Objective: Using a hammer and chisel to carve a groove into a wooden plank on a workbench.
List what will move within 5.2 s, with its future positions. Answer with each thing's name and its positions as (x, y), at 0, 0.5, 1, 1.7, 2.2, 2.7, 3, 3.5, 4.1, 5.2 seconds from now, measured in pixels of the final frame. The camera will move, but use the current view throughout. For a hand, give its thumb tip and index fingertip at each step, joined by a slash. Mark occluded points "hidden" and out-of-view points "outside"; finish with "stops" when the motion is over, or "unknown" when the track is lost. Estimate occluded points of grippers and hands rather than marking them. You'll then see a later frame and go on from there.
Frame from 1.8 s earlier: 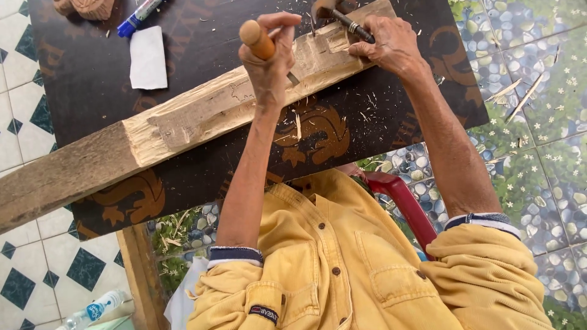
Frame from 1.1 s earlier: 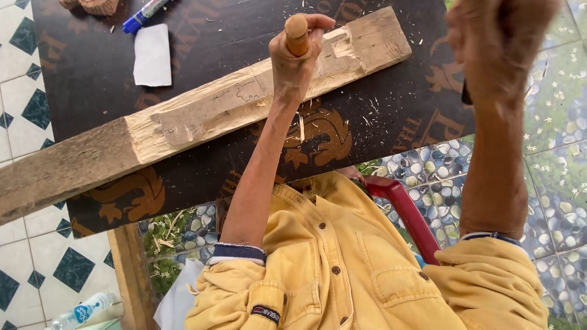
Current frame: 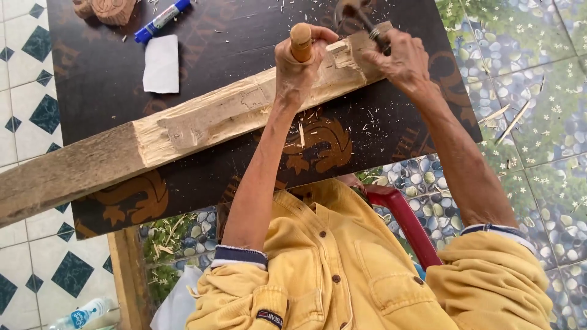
chisel with wooden handle: (301, 51) (296, 50) (293, 44) (273, 59) (230, 91) (227, 92) stops
claw hammer with black grip: (378, 39) (368, 51) (366, 52) (367, 50) (369, 54) (374, 61) stops
left hand: (324, 41)/(330, 37) (316, 36)/(309, 37) (310, 32)/(310, 38) (279, 52)/(281, 51) (242, 83)/(242, 78) (243, 73)/(241, 77) (242, 75)/(240, 77) (241, 79)/(240, 78) (240, 77)/(238, 78) (237, 75)/(236, 76)
right hand: (365, 54)/(379, 48) (353, 69)/(368, 61) (353, 66)/(367, 58) (355, 69)/(365, 59) (354, 64)/(375, 47) (288, 103)/(290, 96) (287, 102)/(290, 97) (301, 87)/(303, 90) (299, 88)/(298, 91) (308, 95)/(308, 98)

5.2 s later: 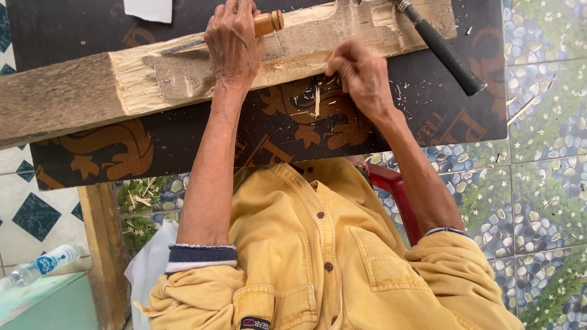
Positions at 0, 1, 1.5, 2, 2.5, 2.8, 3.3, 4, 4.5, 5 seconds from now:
chisel with wooden handle: (231, 33) (234, 29) (240, 24) outside (344, 1) (346, 13) (338, 3) outside (350, 7) outside
claw hammer with black grip: (420, 25) (420, 25) (420, 25) (420, 25) (420, 25) (420, 25) (422, 19) (486, 16) (501, 4) outside
left hand: (249, 13)/(249, 15) (254, 16)/(250, 13) (256, 13)/(262, 6) outside outside outside outside outside outside/(379, 6) outside
right hand: (335, 55)/(335, 59) (340, 51)/(331, 44) (342, 86)/(329, 69) (342, 95)/(331, 67) (341, 96)/(331, 67) (340, 88)/(335, 69) (414, 21)/(420, 18) (470, 17)/outside (484, 20)/outside (504, 9)/(493, 10)

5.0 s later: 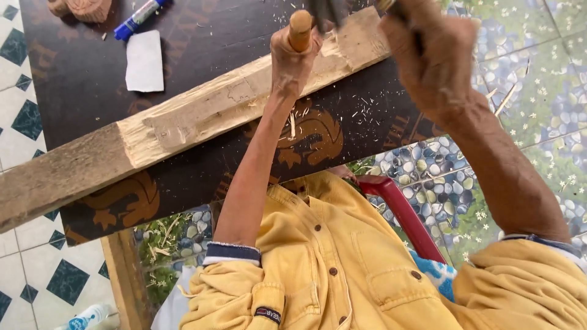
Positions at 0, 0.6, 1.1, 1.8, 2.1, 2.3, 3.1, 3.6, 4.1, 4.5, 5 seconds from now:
chisel with wooden handle: (299, 40) (308, 41) (291, 32) (281, 28) (277, 26) (275, 24) (284, 22) (248, 30) (251, 39) (270, 38) (280, 34)
claw hammer with black grip: (396, 13) (387, 38) (386, 33) (361, 44) (362, 45) (361, 44) (361, 45) (360, 50) (361, 49) (361, 44) outside
left hand: (323, 26)/(320, 24) (321, 34)/(320, 41) (313, 24)/(315, 25) (297, 21)/(296, 18) (294, 21)/(293, 26) (292, 19)/(291, 21) (313, 9)/(309, 1) (259, 4)/(257, 8) (272, 20)/(265, 5) (292, 23)/(287, 14) (303, 20)/(306, 18)
right hand: (388, 30)/(390, 30) (383, 37)/(377, 26) (378, 45)/(377, 48) (347, 49)/(360, 28) (348, 49)/(359, 30) (348, 49)/(359, 29) (349, 48)/(357, 28) (347, 50)/(357, 30) (346, 49)/(358, 27) (354, 49)/(355, 32) outside/(387, 9)

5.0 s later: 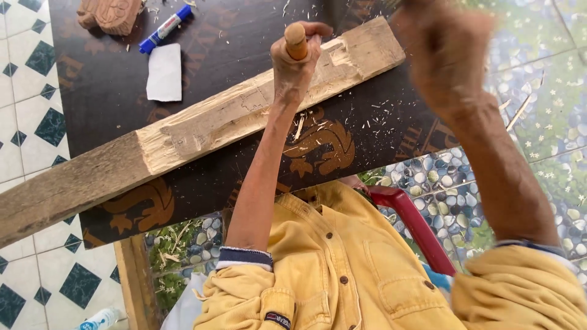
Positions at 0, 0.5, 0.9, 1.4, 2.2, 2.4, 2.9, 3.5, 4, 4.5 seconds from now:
chisel with wooden handle: (297, 50) (303, 51) (295, 48) (290, 39) (284, 34) (284, 33) (315, 59) (290, 60) (293, 57) (309, 50)
claw hammer with black grip: (399, 11) (366, 59) (380, 42) (371, 52) (369, 52) (369, 51) (370, 51) (372, 54) (371, 51) hidden
left hand: (319, 37)/(322, 35) (319, 43)/(323, 39) (317, 36)/(323, 29) (312, 23)/(317, 19) (305, 17)/(310, 12) (304, 20)/(307, 14) (332, 52)/(334, 64) (311, 38)/(313, 32) (314, 41)/(317, 36) (329, 38)/(336, 34)
right hand: (415, 9)/(403, 29) (360, 67)/(354, 49) (368, 49)/(374, 36) (359, 63)/(365, 37) (358, 62)/(363, 40) stops

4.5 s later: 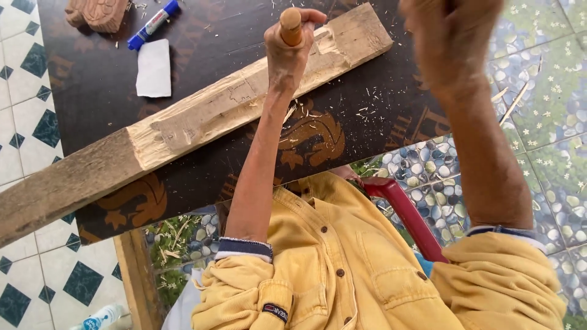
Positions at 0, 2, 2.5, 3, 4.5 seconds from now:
chisel with wooden handle: (292, 36) hidden (286, 54) hidden (273, 32)
claw hammer with black grip: hidden hidden (356, 40) (358, 38) (404, 12)

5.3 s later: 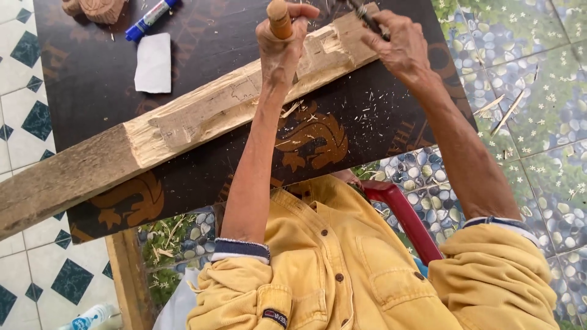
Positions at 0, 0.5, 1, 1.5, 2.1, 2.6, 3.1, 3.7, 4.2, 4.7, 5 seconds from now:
chisel with wooden handle: (283, 30) (288, 60) (276, 49) (265, 40) (254, 54) (262, 42) (280, 50) (258, 38) (277, 46) (268, 42) (290, 47)
claw hammer with black grip: (377, 27) (372, 39) (367, 38) (365, 40) (362, 40) stops
left hand: (304, 18)/(310, 12) (292, 11)/(290, 15) unknown
right hand: (362, 35)/(366, 23) (353, 52)/(368, 18) (353, 51)/(361, 20) (353, 49)/(358, 21) stops

